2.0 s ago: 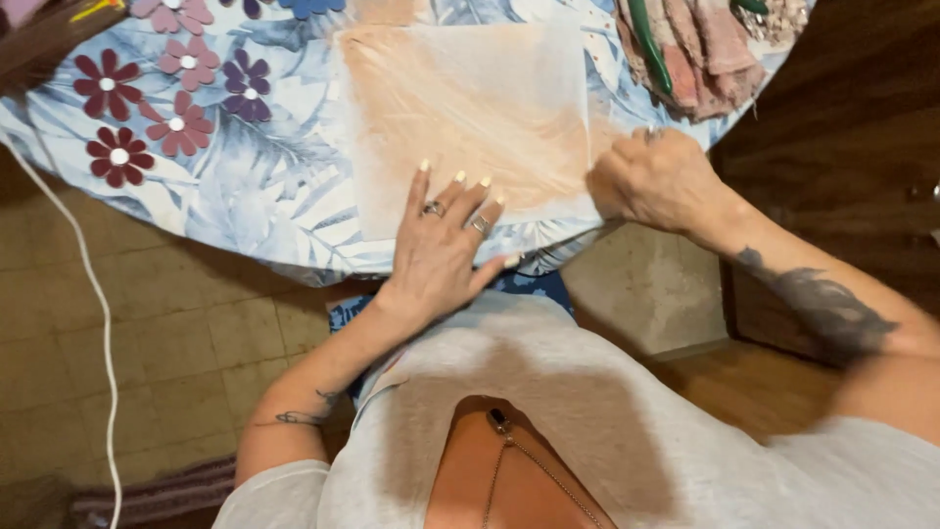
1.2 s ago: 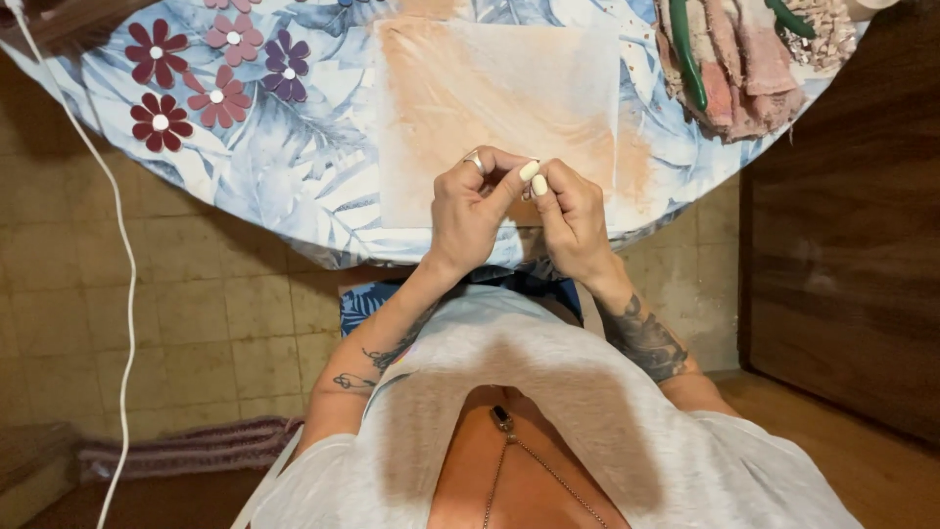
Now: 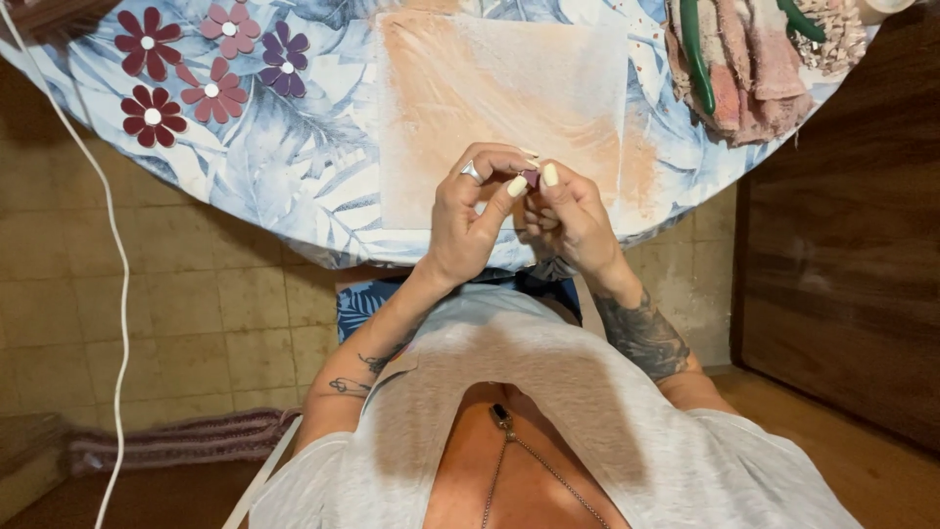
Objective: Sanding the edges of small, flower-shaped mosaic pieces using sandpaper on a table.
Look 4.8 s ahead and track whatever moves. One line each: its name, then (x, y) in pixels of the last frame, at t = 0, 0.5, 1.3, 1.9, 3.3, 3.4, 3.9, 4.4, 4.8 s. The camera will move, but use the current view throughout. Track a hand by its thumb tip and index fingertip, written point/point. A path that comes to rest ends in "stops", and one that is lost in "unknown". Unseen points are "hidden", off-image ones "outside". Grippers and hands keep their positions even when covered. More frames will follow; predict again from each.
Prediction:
small mauve petal-shaped mosaic piece: (532, 178) hidden hidden (527, 144) (531, 169) (530, 176) (528, 170) (525, 165) (524, 161)
left hand: (523, 177)/(532, 166) (520, 233)/(509, 184) (517, 240)/(508, 185) (506, 192)/(499, 143) (534, 181)/(529, 148) (531, 187)/(530, 155) (509, 240)/(502, 187) (507, 246)/(500, 189) (512, 189)/(515, 147)
right hand: (541, 170)/(525, 195) (471, 137)/(479, 113) (402, 108)/(426, 104) (535, 140)/(542, 155) (528, 156)/(533, 185) (521, 171)/(529, 183) (491, 151)/(501, 154) (567, 148)/(571, 141) (526, 152)/(537, 172)

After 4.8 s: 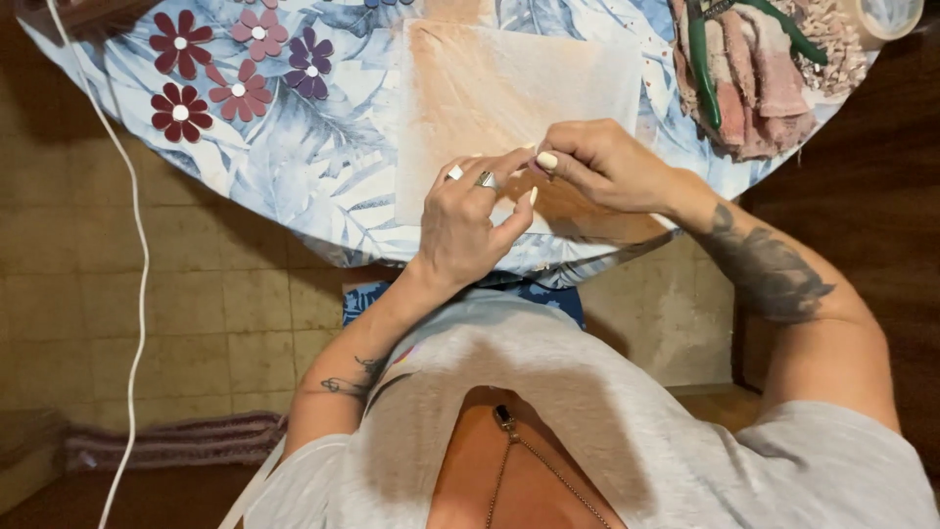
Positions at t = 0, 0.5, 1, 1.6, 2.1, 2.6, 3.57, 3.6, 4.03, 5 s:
small mauve petal-shaped mosaic piece: (538, 168) (534, 168) hidden hidden hidden (538, 161) hidden hidden hidden (564, 139)
left hand: (525, 194)/(531, 154) (527, 179)/(531, 161) (518, 227)/(511, 184) (521, 235)/(511, 184) (523, 243)/(509, 184) (533, 183)/(540, 145) (519, 214)/(519, 174) (517, 215)/(518, 174) (516, 214)/(518, 171) (526, 191)/(522, 139)
right hand: (541, 159)/(550, 179) (539, 167)/(555, 192) (512, 132)/(525, 147) (597, 166)/(616, 176) (531, 137)/(551, 135) (548, 162)/(552, 180) (528, 138)/(538, 140) (508, 122)/(521, 126) (572, 166)/(588, 164) (570, 143)/(577, 152)

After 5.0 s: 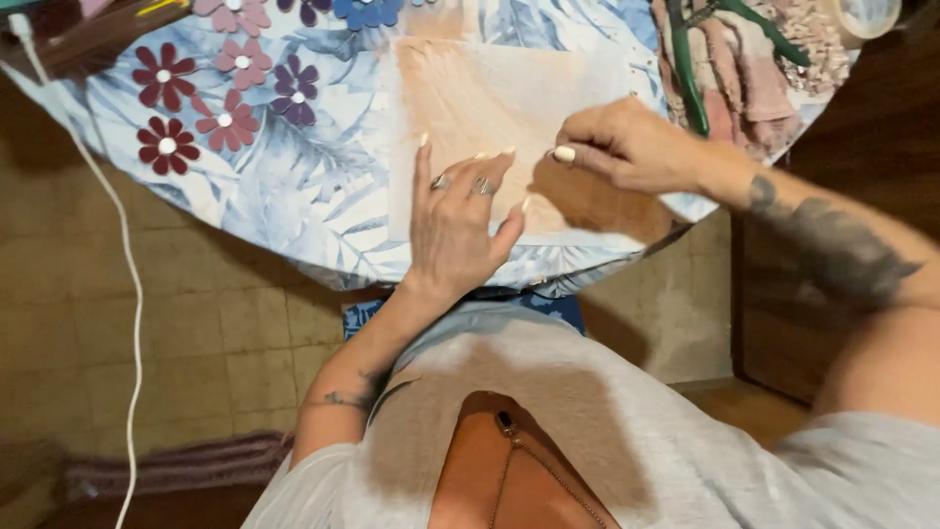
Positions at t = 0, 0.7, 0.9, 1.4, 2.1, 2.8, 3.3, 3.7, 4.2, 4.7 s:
small mauve petal-shaped mosaic piece: (554, 154) hidden hidden hidden hidden (550, 174) hidden hidden hidden hidden
left hand: (520, 209)/(512, 158) (540, 199)/(532, 173) (522, 234)/(516, 187) (525, 241)/(513, 184) (526, 247)/(511, 186) (538, 199)/(539, 166) (546, 214)/(533, 188) (527, 242)/(518, 191) stops
right hand: (560, 158)/(568, 166) (558, 172)/(580, 183) (600, 179)/(604, 178) (491, 121)/(515, 132) (472, 95)/(503, 101) (547, 166)/(552, 187) (567, 179)/(579, 187) (491, 112)/(504, 123) (600, 186)/(598, 190) (512, 134)/(519, 138)

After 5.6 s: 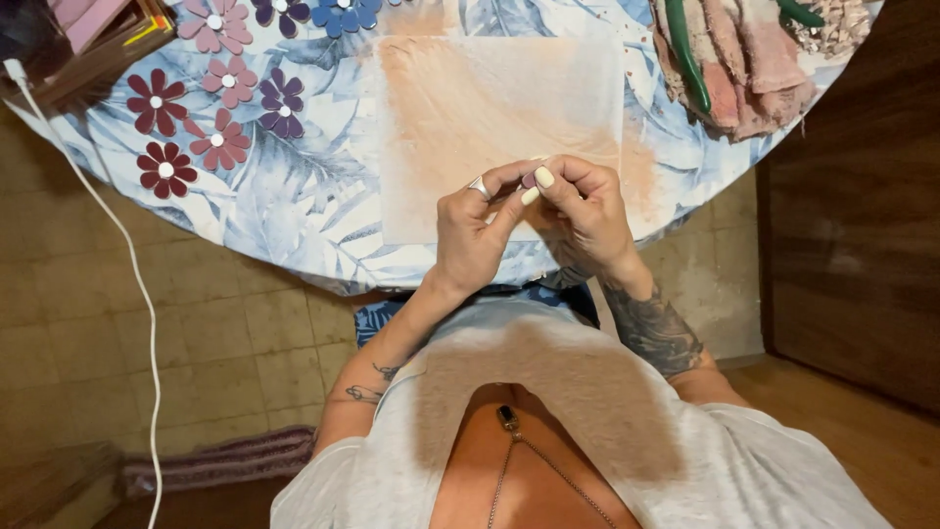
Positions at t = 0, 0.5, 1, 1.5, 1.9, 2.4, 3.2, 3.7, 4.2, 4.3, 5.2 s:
small mauve petal-shaped mosaic piece: (529, 179) (525, 187) (526, 196) (521, 184) (516, 174) (510, 161) (507, 164) (504, 159) (504, 166) (504, 168) (469, 158)
left hand: (531, 192)/(534, 164) (525, 195)/(533, 175) (524, 203)/(532, 176) (504, 232)/(506, 201) (505, 235)/(505, 207) (512, 183)/(514, 143) (499, 170)/(514, 152) (489, 171)/(505, 140) (490, 176)/(504, 146) (490, 178)/(504, 150) (461, 187)/(461, 161)
right hand: (534, 167)/(536, 192) (527, 171)/(533, 197) (526, 189)/(528, 202) (494, 151)/(514, 163) (522, 156)/(539, 165) (525, 153)/(514, 175) (525, 149)/(510, 175) (534, 167)/(505, 166) (531, 164)/(512, 175) (530, 163)/(513, 178) (485, 147)/(482, 163)

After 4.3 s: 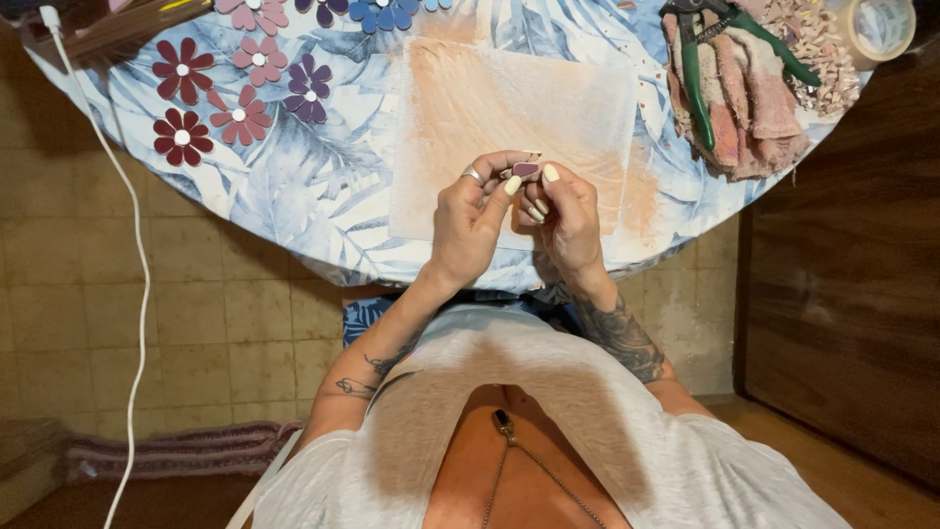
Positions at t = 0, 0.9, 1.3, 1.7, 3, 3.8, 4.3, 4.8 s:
small mauve petal-shaped mosaic piece: (526, 170) (502, 155) (370, 94) (240, 80) (184, 84) hidden hidden (198, 83)
small mauve petal-shaped mosaic piece: (216, 100) (216, 100) (216, 100) (216, 100) hidden hidden hidden (239, 68)
left hand: (508, 180)/(525, 155) (482, 184)/(485, 158) (386, 192)/(375, 155) (381, 199)/(379, 175) (384, 199)/(385, 177) (386, 199)/(385, 172) (384, 199)/(384, 172) (372, 205)/(365, 177)
right hand: (546, 172)/(527, 185) (507, 150)/(501, 165) (372, 100)/(387, 101) (253, 68)/(238, 77) (204, 76)/(188, 85) (216, 84)/(205, 93) (216, 82)/(213, 84) (234, 65)/(269, 55)

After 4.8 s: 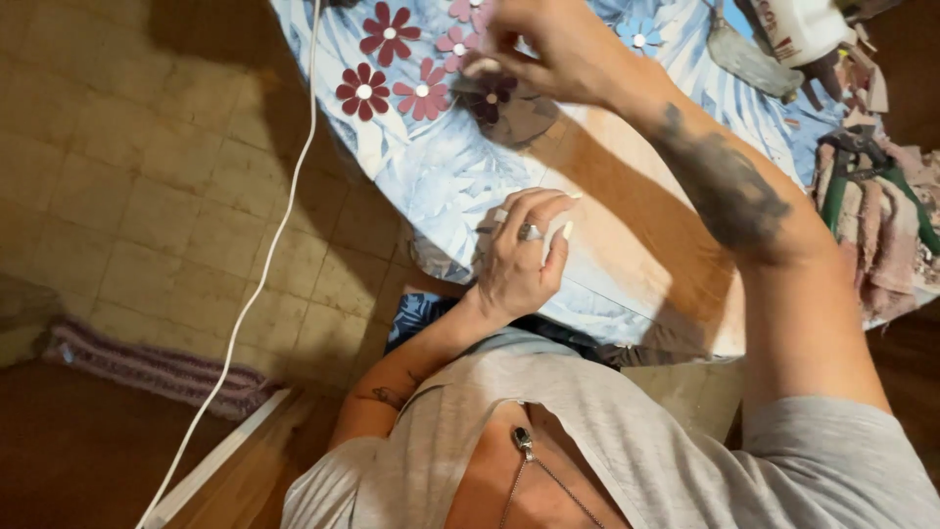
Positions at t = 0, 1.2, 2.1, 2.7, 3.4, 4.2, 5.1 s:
small mauve petal-shaped mosaic piece: (473, 57) (697, 235) hidden hidden hidden hidden (722, 290)
left hand: (559, 224)/(570, 199) (685, 248)/(702, 220) (651, 318)/(664, 268) (646, 328)/(664, 263) (645, 345)/(660, 267) (645, 342)/(661, 268) (715, 294)/(706, 285)
right hand: (477, 54)/(506, 56) (713, 238)/(699, 241) (712, 291)/(721, 296) (712, 289)/(718, 294) (702, 281)/(712, 284) (750, 325)/(749, 321) (741, 280)/(724, 295)

